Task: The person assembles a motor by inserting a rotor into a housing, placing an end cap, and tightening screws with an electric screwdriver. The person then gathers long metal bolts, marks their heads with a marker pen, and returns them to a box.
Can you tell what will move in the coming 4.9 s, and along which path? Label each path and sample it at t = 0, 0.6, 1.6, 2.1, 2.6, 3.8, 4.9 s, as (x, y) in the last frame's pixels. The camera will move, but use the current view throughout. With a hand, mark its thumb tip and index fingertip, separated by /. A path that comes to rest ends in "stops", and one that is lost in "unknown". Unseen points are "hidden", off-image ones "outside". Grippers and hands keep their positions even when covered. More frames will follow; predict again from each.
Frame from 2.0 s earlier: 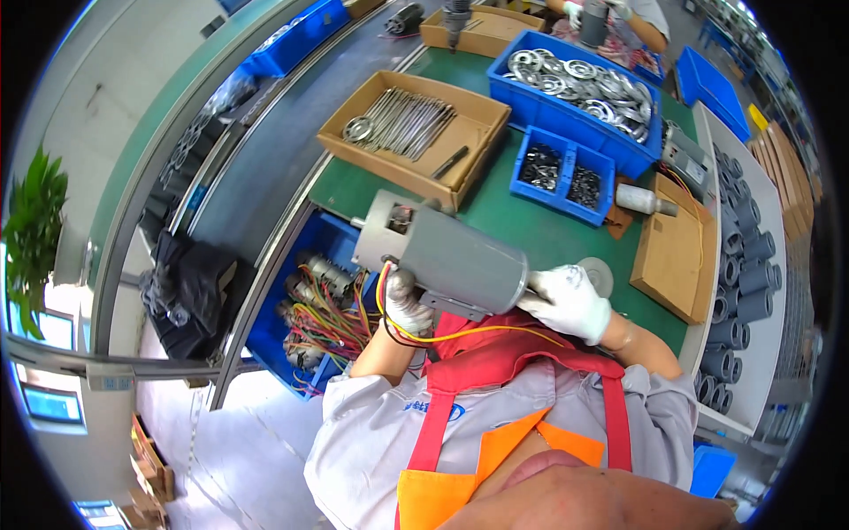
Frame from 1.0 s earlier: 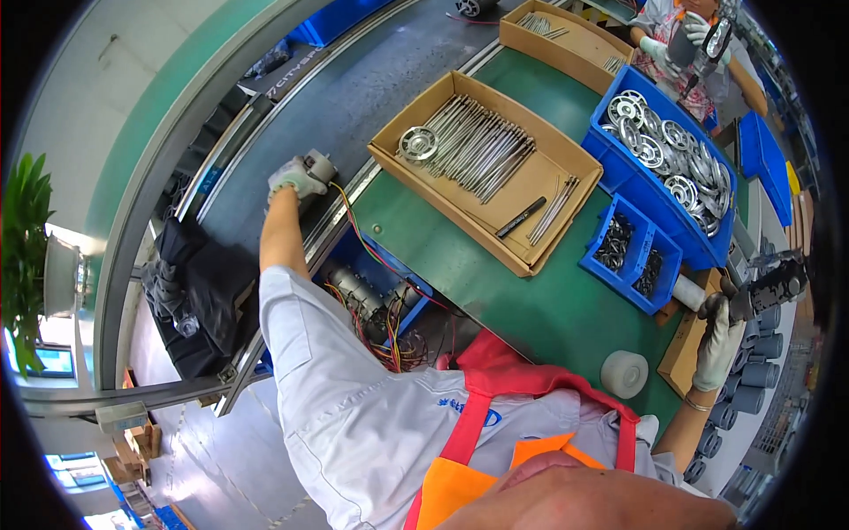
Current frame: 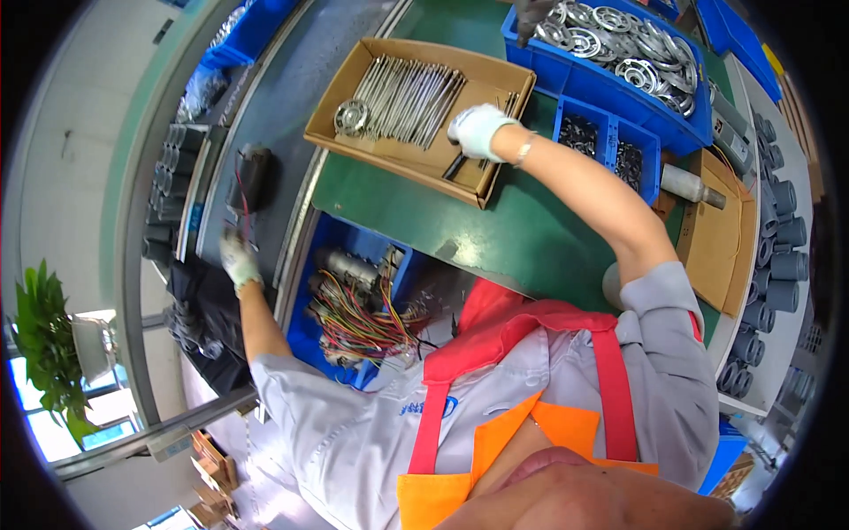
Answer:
black marker pen: (458, 160) (534, 202) (620, 282) (617, 279) (612, 282) (635, 288) (653, 336)
small black marker cap: (450, 172) (483, 231) (494, 108) stops
bundle of long metal bolts: hidden hidden (434, 95) (431, 95) (404, 71) (534, 187) (562, 303)
left hand: (246, 237)/(243, 225) (483, 256)/(475, 223) (443, 128)/(408, 102) (426, 116)/(411, 102) (408, 95)/(394, 82) (510, 211)/(511, 198) (541, 265)/(567, 273)
right hand: (471, 141)/(467, 139) (519, 227)/(508, 205) (611, 288)/(613, 266) (607, 285)/(611, 264) (602, 289)/(605, 266) (629, 293)/(635, 275) (648, 329)/(656, 317)

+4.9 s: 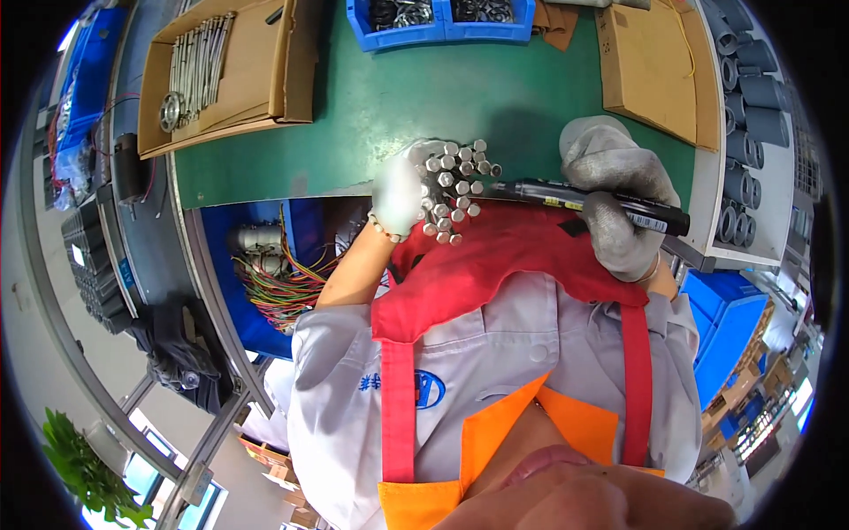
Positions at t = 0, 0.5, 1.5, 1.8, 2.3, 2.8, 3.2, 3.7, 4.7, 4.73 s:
black marker pen: (590, 203) (582, 211) (605, 190) (588, 162) (589, 171) (592, 180) (600, 152) (585, 167) (579, 207) (580, 209)
bundle of long metal bolts: (452, 187) (459, 187) (455, 188) (455, 192) (460, 193) (458, 194) (459, 196) (465, 196) (470, 192) (471, 192)
left hand: (408, 150)/(445, 146) (441, 172)/(446, 152) (426, 175)/(456, 156) (454, 178)/(449, 153) (448, 177)/(448, 154) (444, 177)/(445, 155) (446, 178)/(447, 154) (460, 185)/(457, 154) stops
right hand: (577, 194)/(581, 170) (570, 206)/(574, 180) (585, 176)/(591, 165) (570, 149)/(570, 134) (568, 160)/(574, 150) (572, 165)/(576, 154) (582, 141)/(582, 129) (565, 159)/(568, 143) (571, 192)/(565, 177) (575, 194)/(568, 178)

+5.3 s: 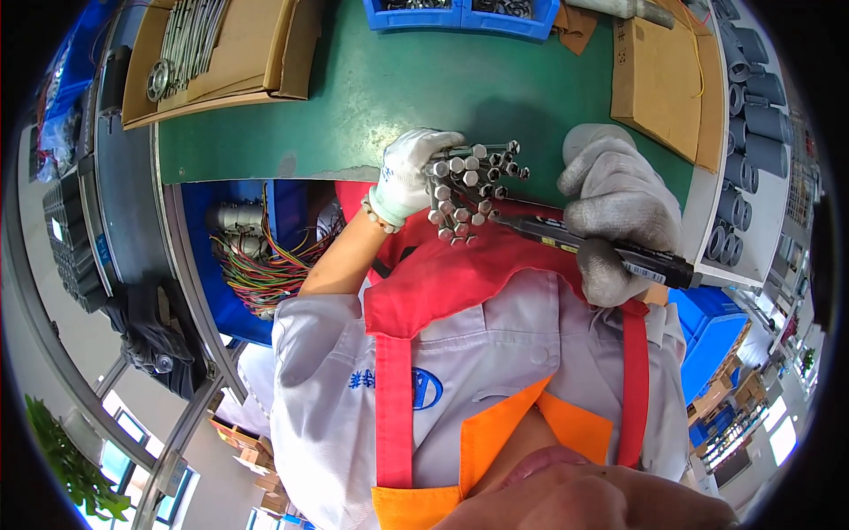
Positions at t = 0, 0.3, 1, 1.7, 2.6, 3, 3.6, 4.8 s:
black marker pen: (594, 248) (591, 244) (571, 267) (574, 284) (563, 282) (568, 257) (566, 270) (568, 214)
bundle of long metal bolts: (468, 187) (474, 188) (478, 185) (482, 186) (493, 186) (486, 186) (490, 188) (473, 192)
left hand: (461, 180)/(458, 139) (464, 181)/(461, 139) (467, 179)/(460, 139) (471, 182)/(464, 139) (478, 185)/(470, 138) (475, 182)/(468, 138) (474, 181)/(467, 140) (469, 179)/(464, 142)
right hand: (590, 240)/(577, 210) (585, 239)/(580, 210) (548, 275)/(550, 238) (542, 333)/(549, 256) (539, 273)/(535, 250) (558, 261)/(555, 232) (533, 267)/(529, 234) (548, 191)/(547, 172)

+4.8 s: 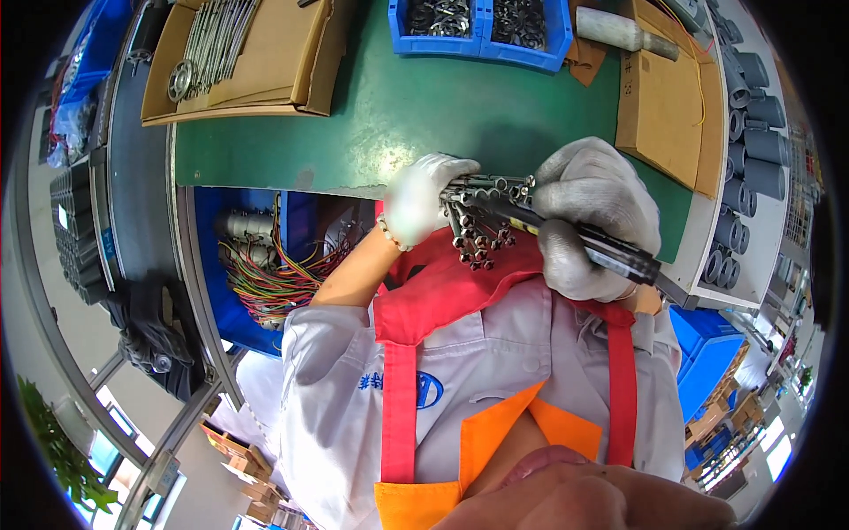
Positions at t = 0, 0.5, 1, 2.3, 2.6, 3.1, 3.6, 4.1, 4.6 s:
black marker pen: (570, 236) (586, 218) (594, 217) (687, 215) (660, 223) (651, 220) stops
bundle of long metal bolts: (480, 215) (477, 216) (474, 216) (423, 171) (666, 80) (676, 70) (686, 55) (676, 89) (658, 62)
left hand: (477, 202)/(473, 168) (475, 199)/(472, 166) (479, 204)/(471, 167) (464, 164)/(469, 143) (642, 109)/(640, 79) (663, 71)/(664, 57) (666, 92)/(670, 74) (664, 100)/(658, 81) (651, 70)/(649, 59)
right hand: (553, 216)/(553, 199) (576, 200)/(568, 188) (583, 197)/(577, 185) (674, 213)/(689, 195) (643, 221)/(665, 213) (635, 217)/(655, 209) stops

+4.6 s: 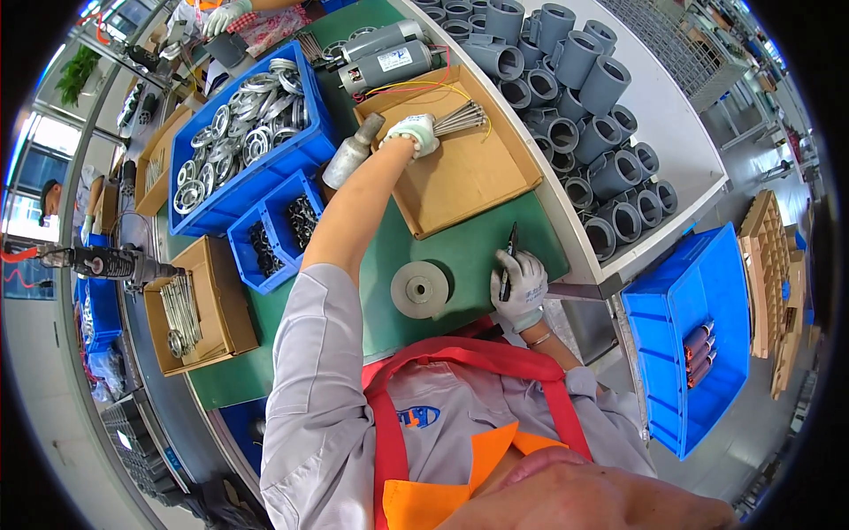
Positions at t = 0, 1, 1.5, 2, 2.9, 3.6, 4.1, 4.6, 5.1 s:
black marker pen: (508, 262) (511, 265) (510, 263) (511, 263) (507, 262) (508, 263) (515, 263) (522, 263) (528, 252)
bundle of long metal bolts: (435, 127) (435, 120) (437, 126) (434, 126) (469, 122) (425, 118) (426, 111) (422, 118) (422, 118)
bundle of long metal bolts: hidden hidden hidden hidden hidden hidden hidden (161, 319) (176, 305)
left hand: (433, 141)/(431, 130) (414, 136)/(424, 113) (425, 146)/(429, 104) (424, 146)/(422, 119) (488, 110)/(485, 108) (407, 110)/(428, 97) (428, 109)/(440, 106) (328, 268)/(347, 246) (200, 308)/(190, 308)
right hand: (497, 274)/(500, 254) (500, 274)/(503, 255) (500, 274)/(503, 255) (499, 274)/(502, 255) (498, 272)/(501, 253) (498, 274)/(500, 255) (504, 273)/(507, 253) (508, 267)/(513, 246) (515, 258)/(522, 235)

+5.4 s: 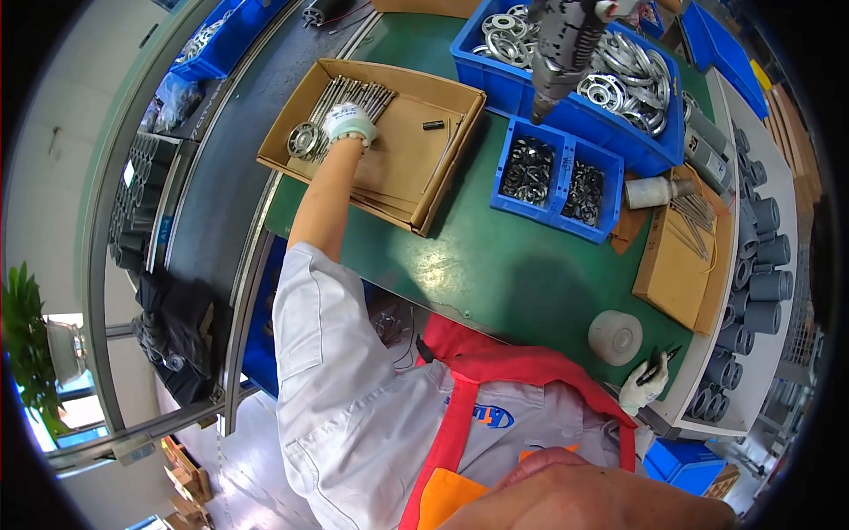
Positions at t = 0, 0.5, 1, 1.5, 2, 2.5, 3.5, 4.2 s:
black marker pen: (658, 366) (657, 366) (652, 364) (652, 361) (652, 361) (652, 360) (675, 374) (595, 357)
bundle of long metal bolts: (361, 107) (377, 108) (341, 87) (504, 229) (556, 278) (549, 249) (550, 305) (515, 321)
left hand: (371, 130)/(352, 115) (366, 130)/(358, 125) (351, 114)/(352, 98) (459, 229)/(472, 213) (491, 281)/(517, 250) (490, 261)/(495, 239) (527, 304)/(540, 278) (514, 310)/(526, 293)
right hand: (648, 363)/(664, 353) (648, 364)/(664, 355) (644, 361)/(659, 351) (645, 356)/(659, 347) (643, 357)/(659, 348) (644, 356)/(658, 348) (666, 373)/(678, 359) (590, 350)/(595, 341)

